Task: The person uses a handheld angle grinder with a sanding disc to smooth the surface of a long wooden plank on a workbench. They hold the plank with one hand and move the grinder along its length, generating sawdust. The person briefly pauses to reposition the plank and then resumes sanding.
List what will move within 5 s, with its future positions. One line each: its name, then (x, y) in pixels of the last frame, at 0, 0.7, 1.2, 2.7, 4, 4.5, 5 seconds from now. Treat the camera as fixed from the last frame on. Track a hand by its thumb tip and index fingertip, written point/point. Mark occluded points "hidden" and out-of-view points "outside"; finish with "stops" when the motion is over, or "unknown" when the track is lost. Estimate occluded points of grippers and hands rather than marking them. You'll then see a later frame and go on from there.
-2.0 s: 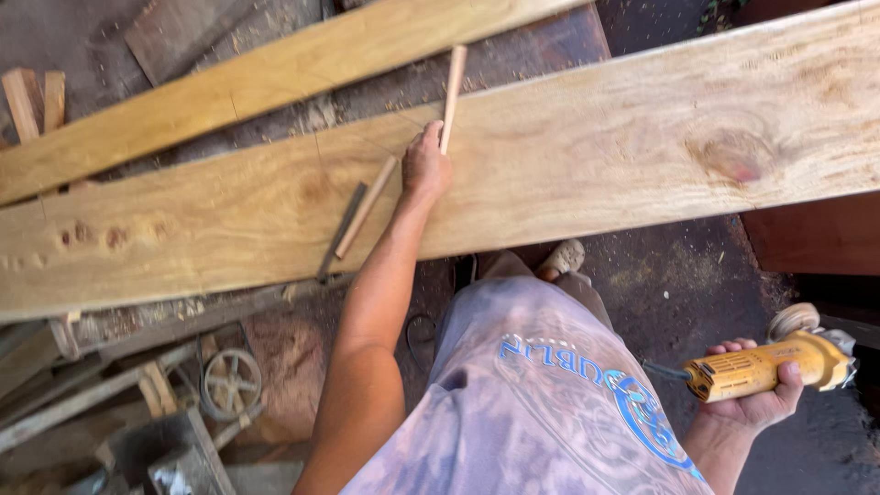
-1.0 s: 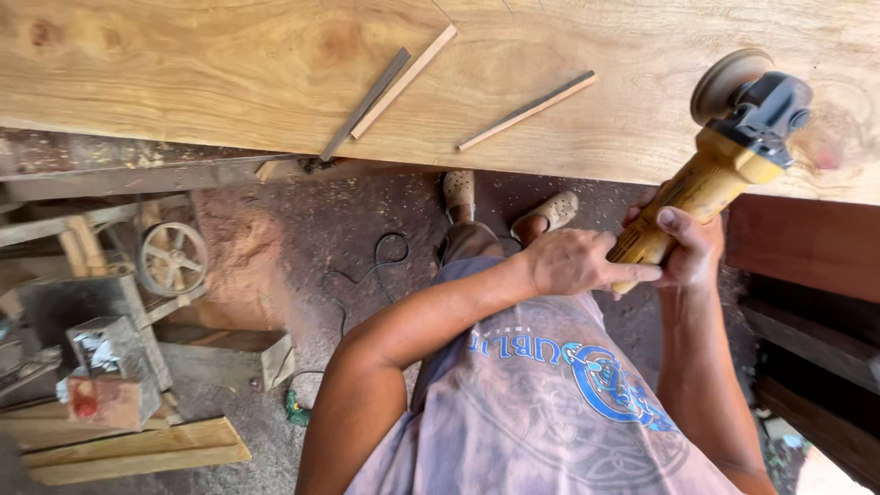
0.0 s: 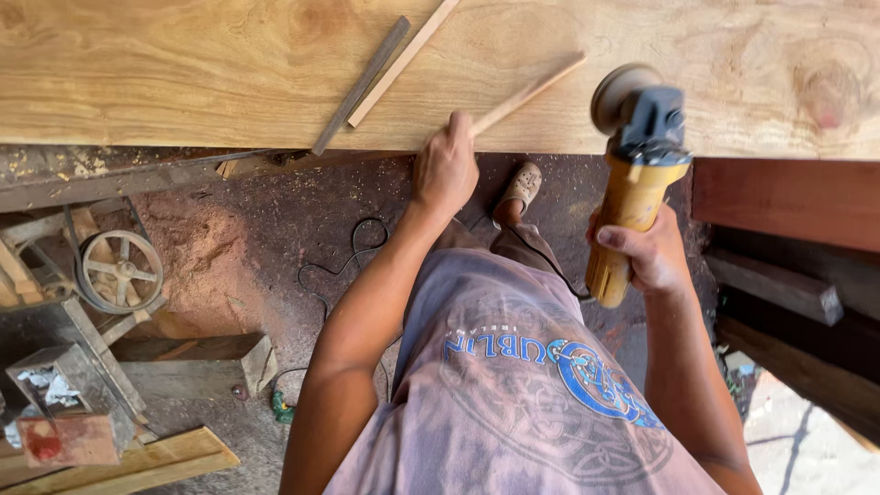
yellow angle grinder: (638, 179) (566, 202) (541, 211) (595, 164) (559, 208) (586, 179) (541, 203)
thin light wooden stick: (520, 99) (477, 142) (484, 141) (504, 125) (497, 132) (492, 137) (505, 132)
left hand: (466, 138)/(465, 137) (449, 175)/(444, 171) (450, 177)/(449, 161) (448, 177)/(448, 157) (456, 171)/(460, 154) stops
right hand: (603, 238)/(603, 213) (556, 258)/(557, 226) (537, 261)/(534, 224) (579, 199)/(580, 187) (550, 253)/(549, 219) (571, 213)/(577, 197) (534, 244)/(532, 210)

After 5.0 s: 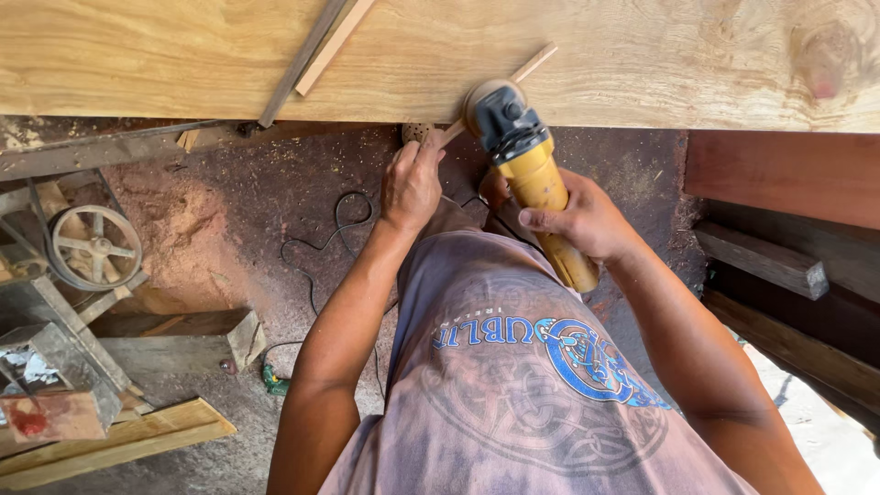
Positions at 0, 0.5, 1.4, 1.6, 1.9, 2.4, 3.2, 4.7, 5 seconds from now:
yellow angle grinder: (532, 179) (593, 154) (582, 149) (548, 175) (582, 155) (577, 161) (549, 179) (555, 176) (562, 155)
left hand: (438, 149)/(440, 127) (440, 151)/(439, 131) (443, 152)/(440, 137) (442, 150)/(439, 131) (442, 152)/(439, 138) (445, 150)/(442, 128) (449, 150)/(444, 147) (444, 152)/(441, 133) (443, 153)/(438, 130)
right hand: (524, 223)/(522, 186) (578, 195)/(580, 172) (562, 184)/(566, 165) (546, 214)/(542, 184) (563, 193)/(564, 173) (564, 197)/(563, 172) (539, 223)/(535, 186) (541, 212)/(542, 184) (547, 189)/(549, 165)

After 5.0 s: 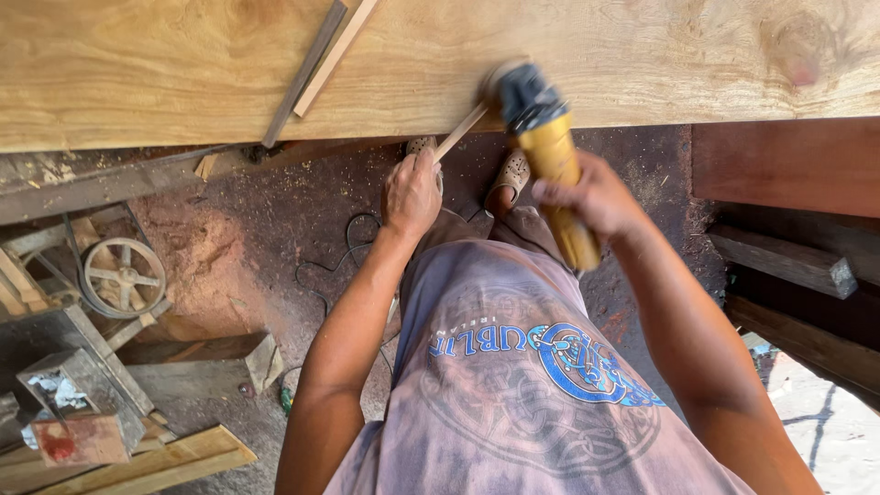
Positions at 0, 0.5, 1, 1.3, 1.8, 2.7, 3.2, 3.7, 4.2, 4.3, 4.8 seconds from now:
yellow angle grinder: (549, 154) (559, 175) (532, 172) (611, 122) (613, 156) (534, 191) (546, 166) (550, 155) (568, 133) (562, 144) (574, 127)
thin light wooden stick: (476, 115) (480, 108) (474, 103) (477, 102) (469, 99) (467, 133) (467, 124) (471, 109) (474, 107) (474, 106) (479, 99)
left hand: (436, 161)/(430, 139) (434, 151)/(433, 144) (432, 150)/(433, 144) (429, 146)/(426, 134) (429, 141)/(424, 139) (430, 172)/(432, 161) (428, 165)/(429, 144) stops
right hand: (535, 187)/(538, 165) (550, 223)/(547, 187) (522, 211)/(522, 177) (594, 156)/(591, 141) (597, 197)/(588, 178) (525, 235)/(519, 204) (534, 197)/(531, 172) (538, 186)/(537, 159) (550, 163)/(553, 145) (545, 175)/(548, 155) (558, 160)/(561, 140)

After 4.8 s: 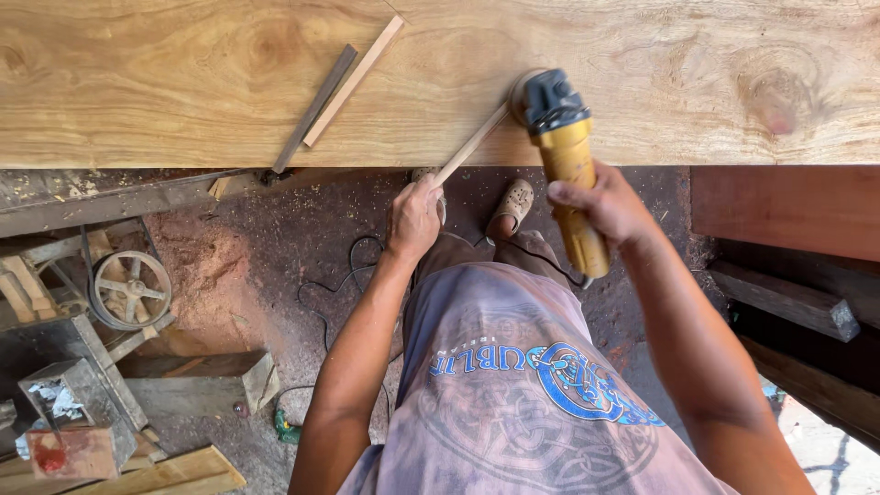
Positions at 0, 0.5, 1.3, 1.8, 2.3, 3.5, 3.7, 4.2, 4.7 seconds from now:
yellow angle grinder: (565, 165) (517, 212) (554, 181) (534, 212) (550, 178) (527, 208) (507, 215) (522, 201) (543, 170)
thin light wooden stick: (478, 138) (470, 137) (471, 150) (464, 152) (467, 148) (462, 145) (461, 138) (459, 144) (457, 146)
right hand: (551, 194)/(554, 176) (518, 256)/(508, 219) (543, 211)/(546, 190) (528, 253)/(523, 221) (535, 209)/(538, 189) (522, 250)/(515, 215) (508, 258)/(499, 221) (516, 238)/(515, 207) (531, 206)/(536, 186)

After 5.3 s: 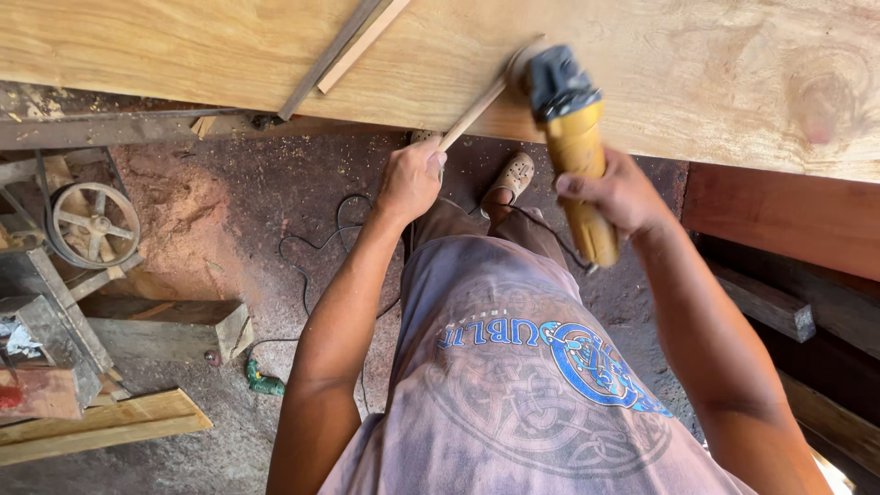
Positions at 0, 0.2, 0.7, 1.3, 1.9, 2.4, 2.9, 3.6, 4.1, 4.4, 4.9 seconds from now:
yellow angle grinder: (573, 144) (538, 180) (547, 178) (551, 175) (585, 137) (527, 178) (548, 166) (562, 176) (590, 137) (559, 159) (570, 150)
left hand: (442, 149)/(440, 133) (442, 147)/(441, 153) (438, 150)/(438, 148) (438, 154)/(436, 137) (434, 145)/(434, 132) (436, 146)/(434, 128) (436, 148)/(433, 127) (435, 150)/(431, 133) (430, 148)/(428, 133) (435, 150)/(433, 132) (440, 150)/(436, 136)
right hand: (557, 185)/(558, 159) (535, 226)/(528, 187) (543, 223)/(535, 185) (548, 215)/(540, 176) (568, 186)/(573, 159) (521, 227)/(513, 185) (535, 210)/(539, 183) (549, 222)/(547, 186) (568, 179)/(568, 153) (550, 201)/(543, 168) (559, 193)/(556, 165)

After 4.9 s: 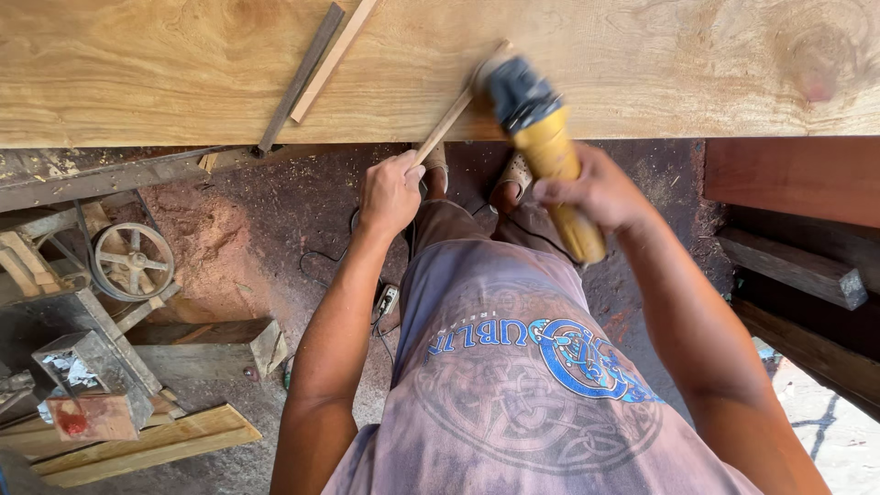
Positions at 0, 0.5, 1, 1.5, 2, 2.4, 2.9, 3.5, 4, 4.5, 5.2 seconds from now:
yellow angle grinder: (545, 148) (535, 148) (558, 165) (493, 186) (558, 125) (503, 168) (495, 180) (516, 174) (572, 122) (509, 175) (534, 131)
thin light wooden stick: (458, 109) (452, 108) (436, 103) (439, 106) (442, 106) (440, 115) (436, 113) (440, 119) (449, 113) (444, 116) (439, 122)
left hand: (420, 162)/(415, 149) (421, 163)/(420, 154) (409, 164)/(414, 164) (403, 171)/(407, 156) (406, 164)/(414, 157) (406, 166)/(411, 159) (403, 169)/(413, 161) (403, 171)/(403, 157) (408, 162)/(421, 162) (405, 164)/(422, 168) (403, 171)/(419, 177)
right hand: (537, 193)/(534, 164) (528, 192)/(527, 167) (552, 214)/(546, 172) (496, 235)/(484, 194) (547, 171)/(545, 143) (501, 211)/(494, 171) (497, 224)/(488, 188) (516, 221)/(507, 185) (558, 161)/(556, 129) (511, 219)/(504, 180) (527, 176)/(526, 144)

